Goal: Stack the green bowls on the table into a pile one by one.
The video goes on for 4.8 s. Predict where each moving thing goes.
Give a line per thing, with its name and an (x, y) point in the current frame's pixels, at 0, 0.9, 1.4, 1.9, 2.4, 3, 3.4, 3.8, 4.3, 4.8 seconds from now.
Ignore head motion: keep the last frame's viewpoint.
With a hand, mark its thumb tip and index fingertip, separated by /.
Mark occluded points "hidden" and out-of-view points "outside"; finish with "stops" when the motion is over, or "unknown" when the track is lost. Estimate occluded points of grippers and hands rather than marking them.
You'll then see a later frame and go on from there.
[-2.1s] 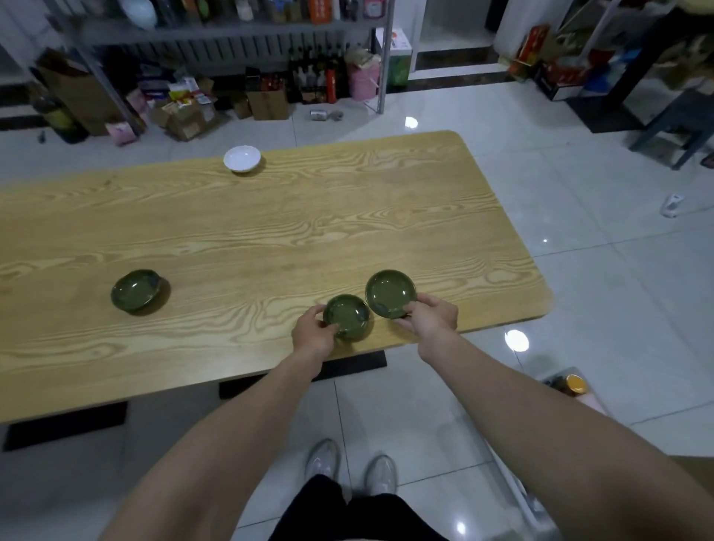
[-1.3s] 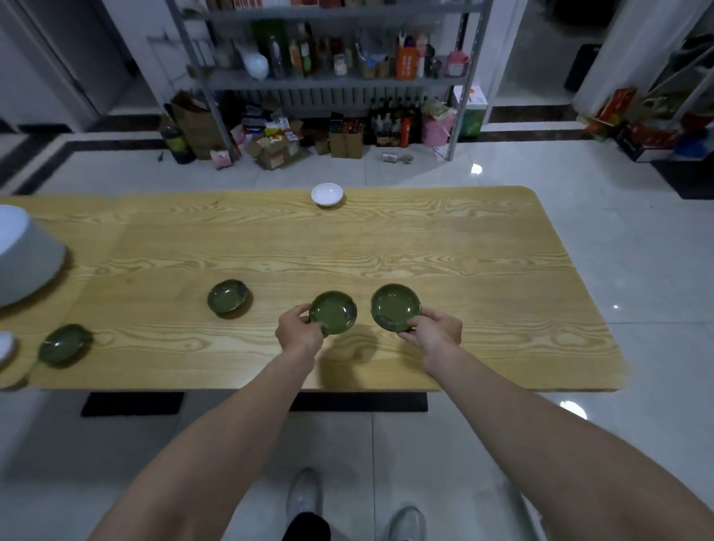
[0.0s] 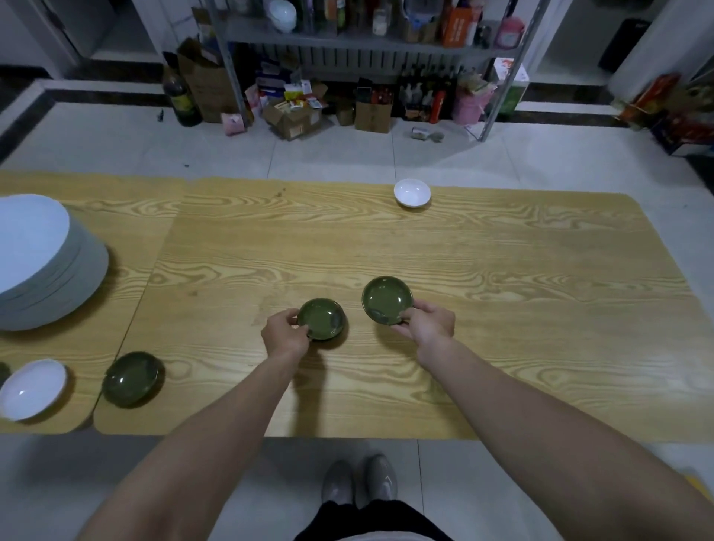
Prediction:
green bowl: (387, 300) (326, 317) stops
left hand: (305, 330)/(304, 314) (299, 330)/(303, 313) (293, 332)/(303, 315) (248, 354)/(226, 317) (110, 439)/(76, 399) (12, 440)/outside outside outside outside outside
right hand: (399, 318)/(406, 301) (338, 324)/(343, 313) (338, 322)/(343, 317) (260, 367)/(259, 310) (139, 436)/(136, 368) (40, 435)/(51, 374) outside outside outside outside

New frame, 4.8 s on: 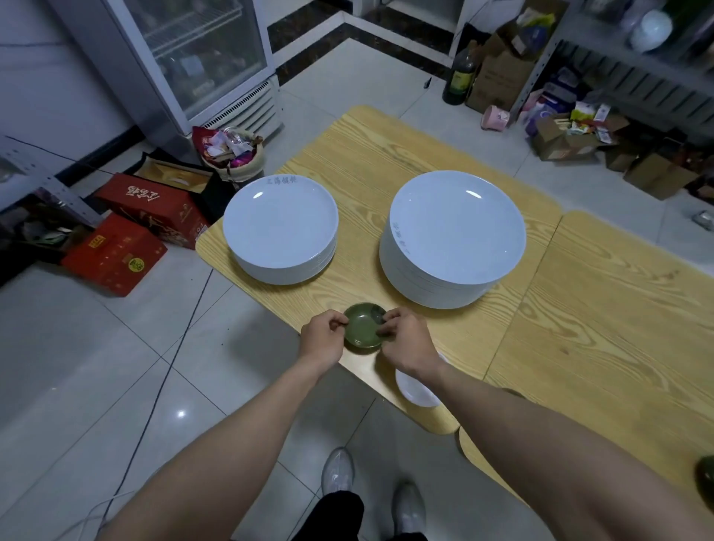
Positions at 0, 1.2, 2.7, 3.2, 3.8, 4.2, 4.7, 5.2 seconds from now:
green bowl: (503, 414) (503, 414) (708, 456) outside outside outside hidden hidden
green bowl: (365, 326) (529, 386) outside outside outside outside outside outside
left hand: (335, 330)/(350, 322) (481, 410)/(486, 398) (693, 456)/(691, 423) outside outside (708, 466)/(705, 451) outside/(713, 450) outside
right hand: (388, 346)/(377, 335) (563, 421)/(566, 392) outside outside outside outside outside outside

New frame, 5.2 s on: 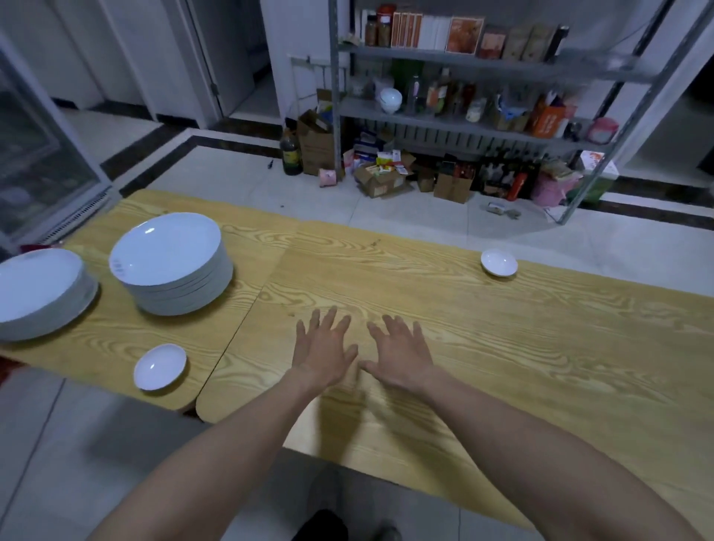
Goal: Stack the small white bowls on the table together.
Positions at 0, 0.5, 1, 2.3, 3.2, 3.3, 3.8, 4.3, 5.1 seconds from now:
small white bowl: (160, 367) (160, 367) (160, 368) (413, 285) (457, 265) (456, 264) (463, 261) (481, 304) (471, 402)
small white bowl: (499, 262) (499, 262) (499, 262) (499, 262) (499, 262) (497, 260) (496, 268) (500, 321) (490, 423)
left hand: (356, 340)/(347, 310) (242, 356)/(232, 324) (141, 381)/(140, 364) (401, 297)/(401, 281) (450, 269)/(451, 255) (450, 267)/(450, 255) (456, 264)/(455, 252) (471, 308)/(476, 292) (454, 403)/(459, 385)
right hand: (359, 358)/(370, 317) (257, 373)/(271, 326) (184, 391)/(201, 347) (471, 315)/(486, 287) (510, 269)/(517, 274) (508, 267)/(512, 273) (507, 279)/(508, 276) (513, 334)/(512, 326) (505, 438)/(502, 429)

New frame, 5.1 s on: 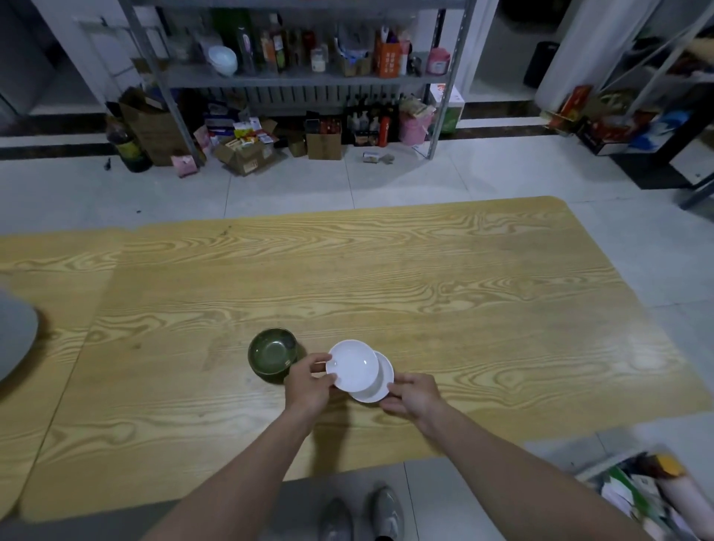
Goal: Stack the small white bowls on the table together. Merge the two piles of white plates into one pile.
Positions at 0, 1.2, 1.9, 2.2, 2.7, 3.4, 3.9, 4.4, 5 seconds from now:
small white bowl: (353, 366) (368, 374) stops
left hand: (332, 376)/(333, 357) (348, 375)/(349, 363) (254, 339)/(222, 303) (129, 372)/(82, 336) outside outside outside outside outside
right hand: (386, 389)/(386, 380) (404, 393)/(388, 383) (285, 351)/(281, 295) (170, 390)/(158, 322) outside outside outside outside outside

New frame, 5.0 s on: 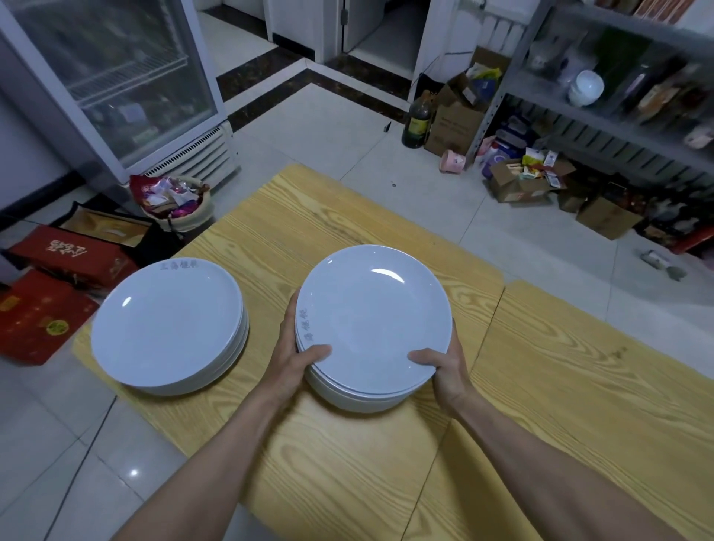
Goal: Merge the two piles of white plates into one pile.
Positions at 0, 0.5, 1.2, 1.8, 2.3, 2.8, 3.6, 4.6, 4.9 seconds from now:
tall stack of white plates: (374, 327) (411, 308) outside outside outside outside outside outside outside
left hand: (335, 351)/(309, 293) (362, 338)/(336, 254) outside unknown
right hand: (407, 358)/(419, 307) (456, 358)/(479, 292) outside unknown

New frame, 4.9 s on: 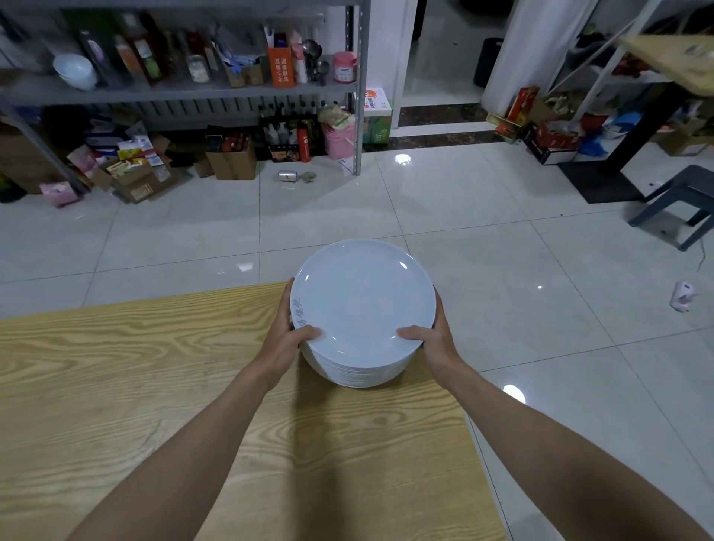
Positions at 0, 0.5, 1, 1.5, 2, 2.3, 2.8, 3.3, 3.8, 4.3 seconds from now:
left hand: (322, 333)/(309, 277) (267, 315)/(254, 276) outside unknown
right hand: (395, 336)/(411, 286) (357, 300)/(379, 247) outside outside unknown

